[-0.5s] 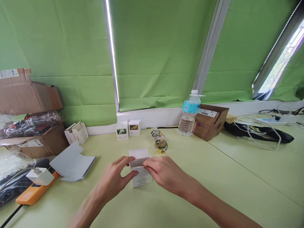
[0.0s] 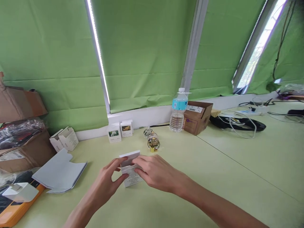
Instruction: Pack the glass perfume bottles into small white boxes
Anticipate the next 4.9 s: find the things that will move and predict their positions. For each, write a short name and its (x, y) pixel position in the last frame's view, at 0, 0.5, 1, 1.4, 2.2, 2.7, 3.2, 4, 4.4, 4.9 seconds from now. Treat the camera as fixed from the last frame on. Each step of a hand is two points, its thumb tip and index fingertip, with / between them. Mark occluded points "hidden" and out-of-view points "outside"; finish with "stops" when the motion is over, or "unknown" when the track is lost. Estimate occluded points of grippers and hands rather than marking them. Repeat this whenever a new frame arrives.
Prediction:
small white box with printed text: (131, 172) (125, 164) (120, 158) stops
round glass perfume bottle: (153, 143) (153, 143) (153, 143) (153, 143) (154, 145) (155, 149) (149, 147) (135, 175) stops
gold perfume cap: (152, 149) (152, 149) (152, 149) (152, 149) (153, 152) (153, 157) stops
left hand: (127, 173)/(127, 160) (121, 165)/(107, 145) (118, 167)/(117, 160) (119, 168)/(118, 162) (111, 170)/(108, 170) (132, 182)/(132, 188) (129, 177)/(129, 173) (133, 180)/(132, 173) stops
right hand: (138, 169)/(134, 169) (149, 148)/(144, 146) (158, 137)/(156, 139) (157, 146)/(154, 138) (158, 148)/(154, 142) (158, 154)/(157, 149) (153, 150)/(150, 144) (143, 178)/(137, 170) (153, 159)/(149, 149) (153, 164)/(148, 151)

